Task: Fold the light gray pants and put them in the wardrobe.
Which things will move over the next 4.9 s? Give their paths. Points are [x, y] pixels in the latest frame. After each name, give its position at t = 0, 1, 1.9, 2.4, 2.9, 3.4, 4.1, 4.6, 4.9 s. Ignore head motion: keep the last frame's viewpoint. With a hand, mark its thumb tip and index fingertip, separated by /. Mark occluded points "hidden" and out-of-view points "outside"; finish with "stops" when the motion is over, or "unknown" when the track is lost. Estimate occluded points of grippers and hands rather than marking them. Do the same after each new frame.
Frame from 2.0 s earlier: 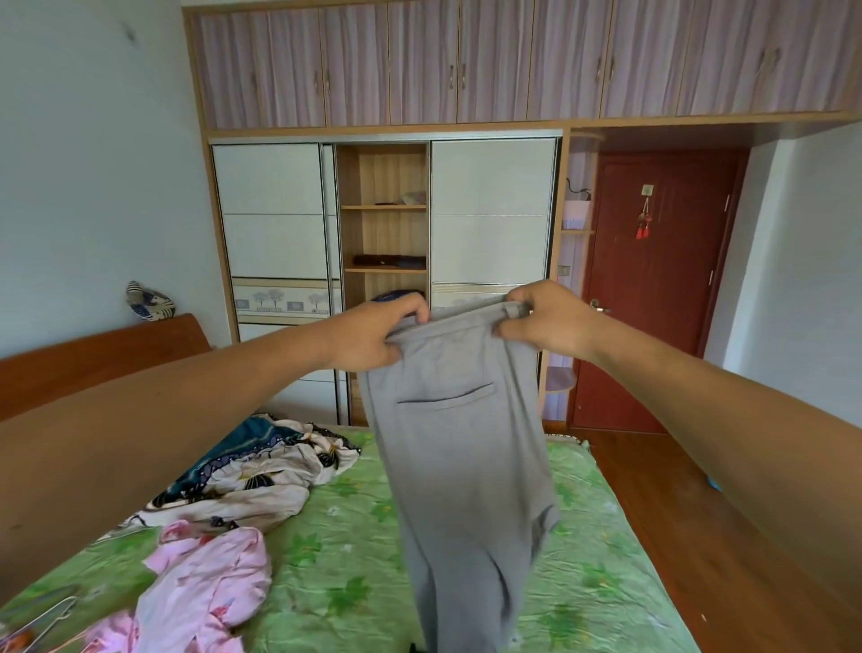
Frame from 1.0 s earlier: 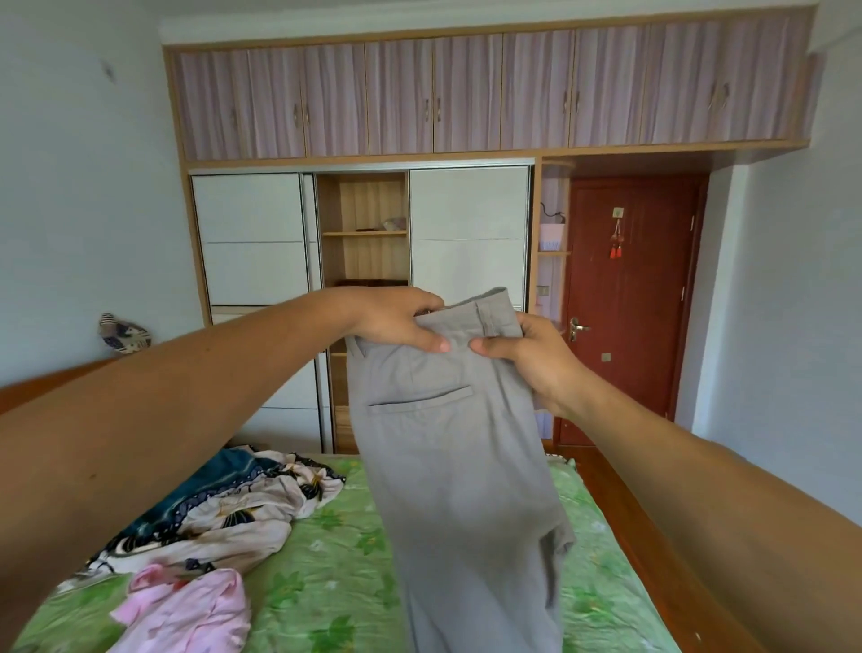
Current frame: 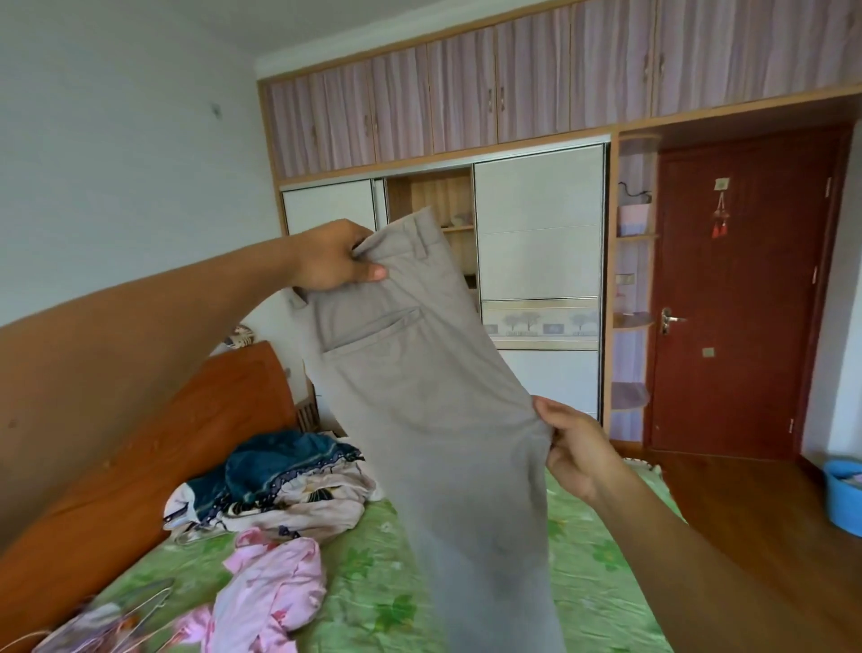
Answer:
light gray pants: [444, 451] [473, 522] [639, 652] outside outside outside outside outside outside
left hand: [388, 271]/[370, 270] [358, 320]/[366, 299] [521, 385]/[527, 364] [531, 593]/[529, 587] [551, 576]/[536, 541] outside outside outside outside
right hand: [532, 412]/[521, 407] [501, 310]/[491, 294] [712, 398]/[697, 359] [644, 608]/[648, 610] [611, 581]/[623, 565] outside outside outside outside

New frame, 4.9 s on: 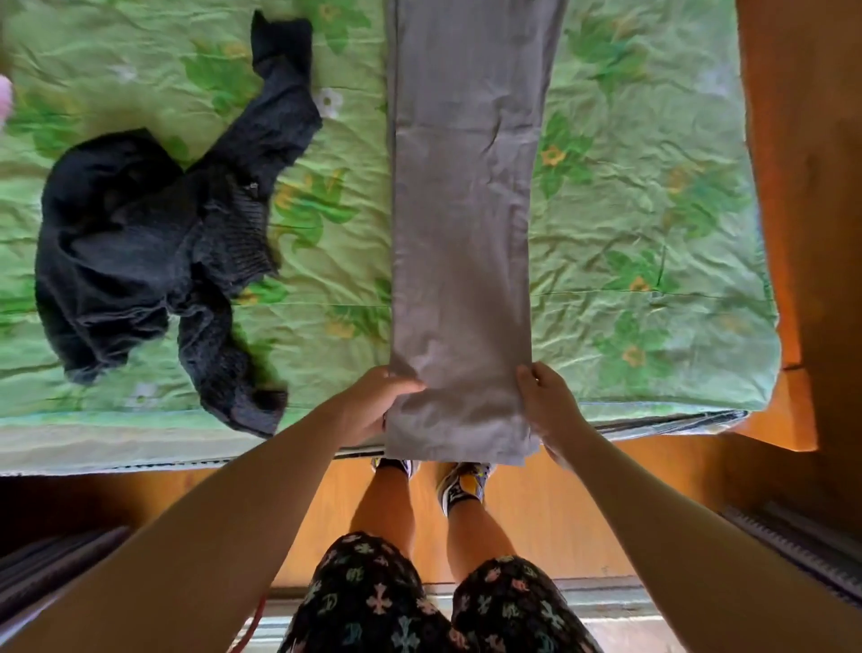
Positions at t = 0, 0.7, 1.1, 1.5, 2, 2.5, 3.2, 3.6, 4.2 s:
light gray pants: [462, 202] [465, 147] [456, 35] [457, 31] [469, 38] [473, 100] outside [475, 26] [474, 71]
left hand: [427, 390]/[426, 391] [404, 327]/[419, 327] [404, 196]/[386, 186] [410, 209]/[404, 198] [421, 206]/[417, 215] [424, 278]/[427, 275] [423, 51]/[418, 59] [431, 122]/[427, 131] [430, 223]/[431, 231]
right hand: [521, 366]/[514, 390] [526, 356]/[500, 352] [508, 222]/[522, 211] [501, 200]/[509, 202] [507, 217]/[514, 214] [509, 278]/[502, 270] [521, 46]/[530, 61] [509, 144]/[504, 133] [516, 221]/[510, 218]

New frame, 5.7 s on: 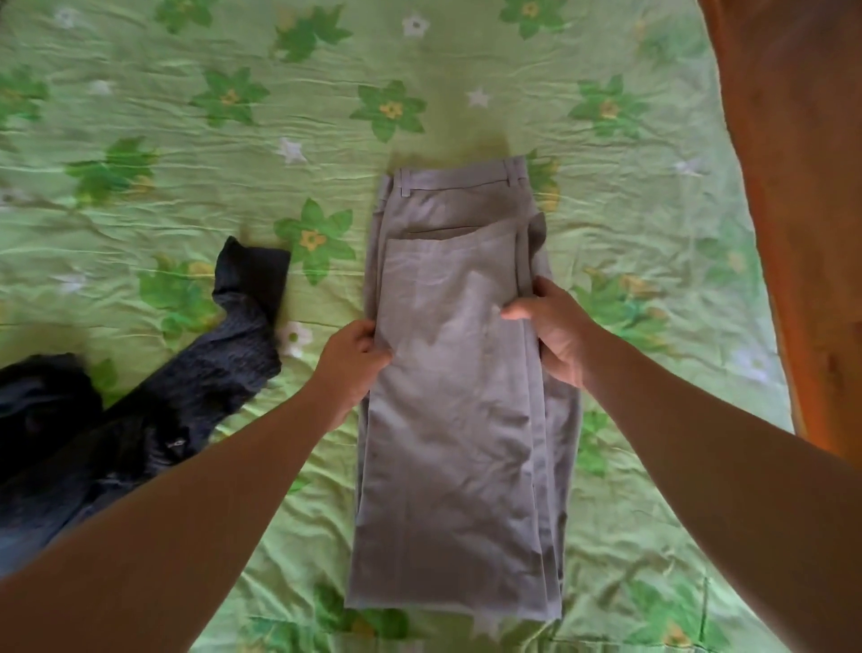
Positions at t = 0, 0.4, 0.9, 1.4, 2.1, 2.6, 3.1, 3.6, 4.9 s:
left hand: [393, 354]/[393, 338] [389, 353]/[389, 334] [398, 353]/[405, 330] [397, 356]/[403, 330] [409, 331]/[418, 346] [376, 278]/[399, 276] [385, 348]/[371, 316] [403, 371]/[380, 343] [374, 313]/[377, 303]
right hand: [501, 317]/[497, 290] [501, 282]/[500, 276] [514, 312]/[517, 286] [544, 313]/[535, 290] [492, 315]/[492, 313] [517, 266]/[493, 238] [485, 374]/[509, 365] [483, 448]/[502, 440] [487, 319]/[496, 334]

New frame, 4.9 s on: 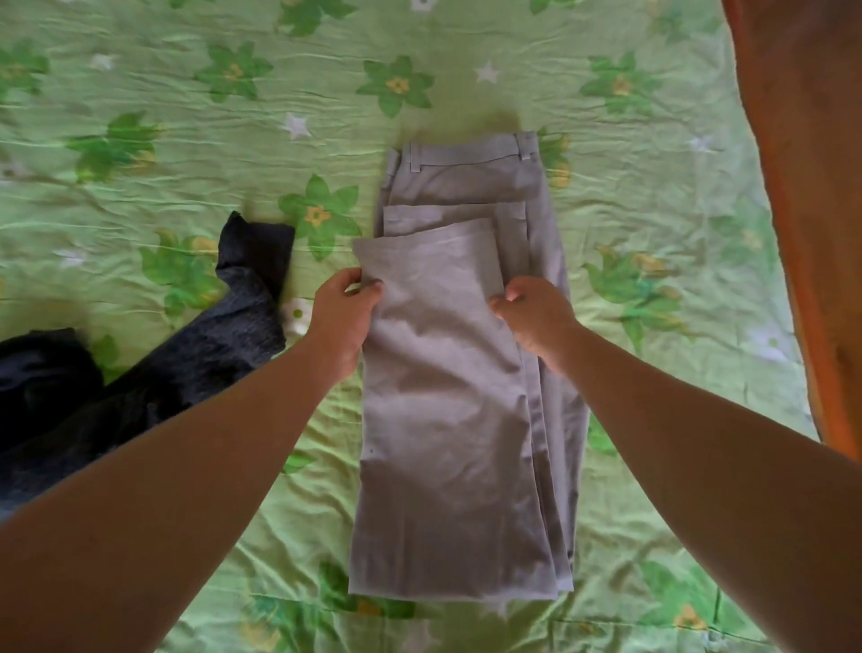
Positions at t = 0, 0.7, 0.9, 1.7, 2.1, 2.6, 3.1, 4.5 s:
light gray pants: [465, 370] [472, 363] [469, 367] [472, 363] [469, 367] [469, 367] [468, 372] [470, 349]
left hand: [382, 289]/[384, 278] [434, 388]/[421, 330] [441, 410]/[421, 350] [407, 365]/[394, 340] [395, 348]/[399, 355] [392, 314]/[391, 316] [394, 247]/[389, 245] [394, 488]/[388, 496]
right hand: [497, 297]/[507, 311] [622, 398]/[606, 366] [574, 394]/[572, 377] [598, 344]/[586, 341] [575, 350]/[585, 365] [554, 299]/[562, 319] [503, 251]/[516, 264] [530, 494]/[537, 507]

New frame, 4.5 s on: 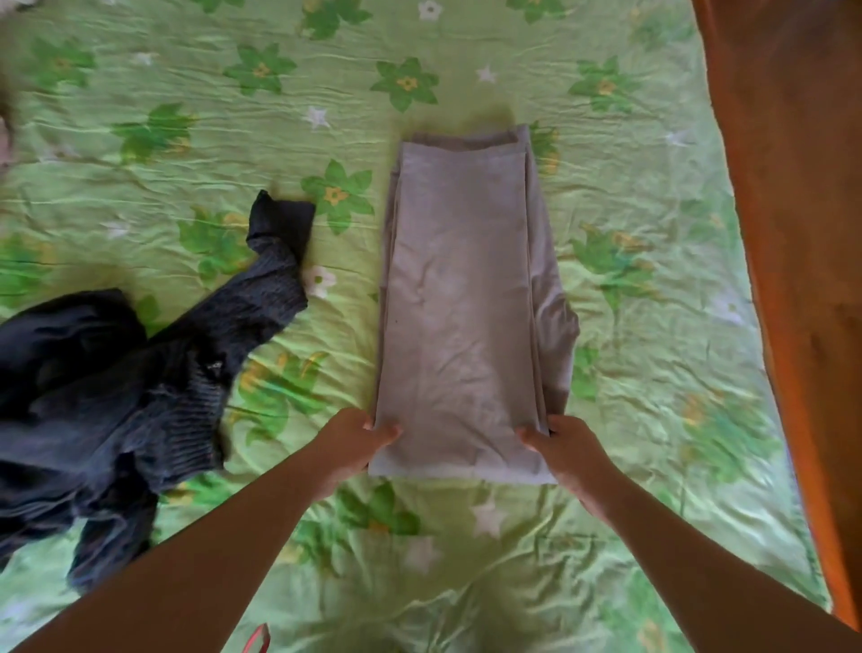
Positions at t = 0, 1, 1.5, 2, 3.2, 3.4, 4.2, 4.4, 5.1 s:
light gray pants: [469, 310] [468, 338] [468, 338] [468, 338] [469, 272] [467, 269] [470, 266] [471, 280] [471, 343]
left hand: [402, 423]/[397, 432] [437, 398]/[435, 355] [446, 243]/[426, 200] [434, 320]/[418, 277] [409, 310]/[403, 303] [407, 299]/[405, 299] [415, 308]/[414, 296] [419, 347]/[422, 335] [411, 450]/[409, 435]
right hand: [520, 431]/[526, 442] [471, 392]/[479, 350] [467, 228]/[487, 183] [480, 309]/[491, 267] [518, 313]/[538, 296] [516, 315]/[517, 302] [526, 322]/[507, 318] [520, 349]/[500, 345] [532, 438]/[529, 425]

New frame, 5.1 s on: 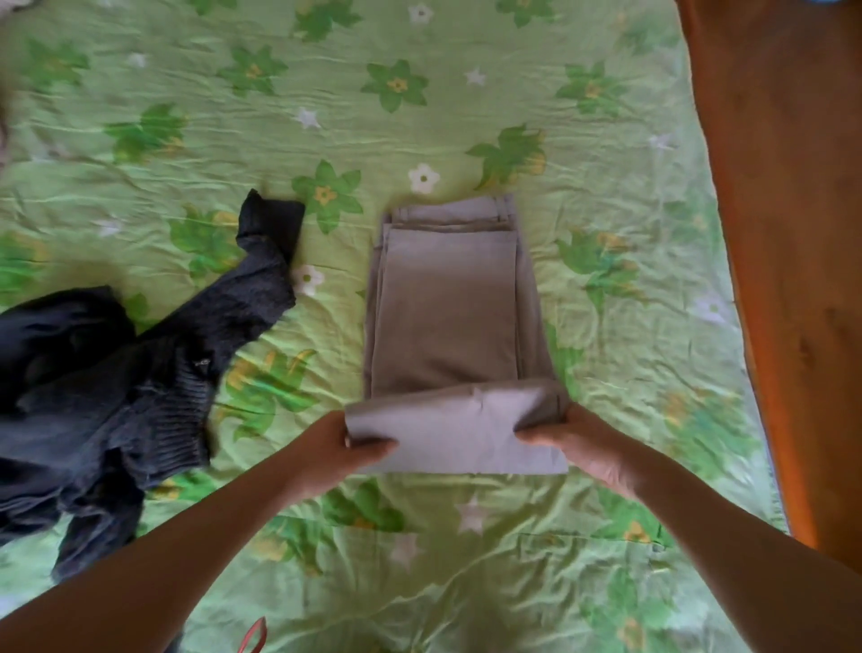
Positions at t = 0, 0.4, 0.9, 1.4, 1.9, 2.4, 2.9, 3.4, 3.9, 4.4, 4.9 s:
light gray pants: [455, 343] [466, 295] [463, 280] [456, 287] [456, 287] [461, 294] [471, 156] [466, 308] [467, 309] [467, 312] [509, 259]
left hand: [393, 448]/[392, 434] [405, 239]/[405, 241] [400, 212]/[387, 205] [427, 305]/[410, 258] [425, 308]/[408, 269] [413, 239]/[403, 231] [399, 192]/[410, 155] [418, 353]/[425, 325] [449, 300]/[433, 254] [412, 305]/[405, 278] [437, 240]/[432, 175]
right hand: [513, 438]/[512, 425] [510, 259]/[510, 257] [498, 215]/[519, 215] [455, 301]/[475, 252] [471, 288]/[492, 249] [488, 243]/[499, 226] [545, 180]/[531, 145] [496, 352]/[502, 336] [459, 285]/[480, 245] [509, 315]/[530, 277] [592, 242]/[576, 198]

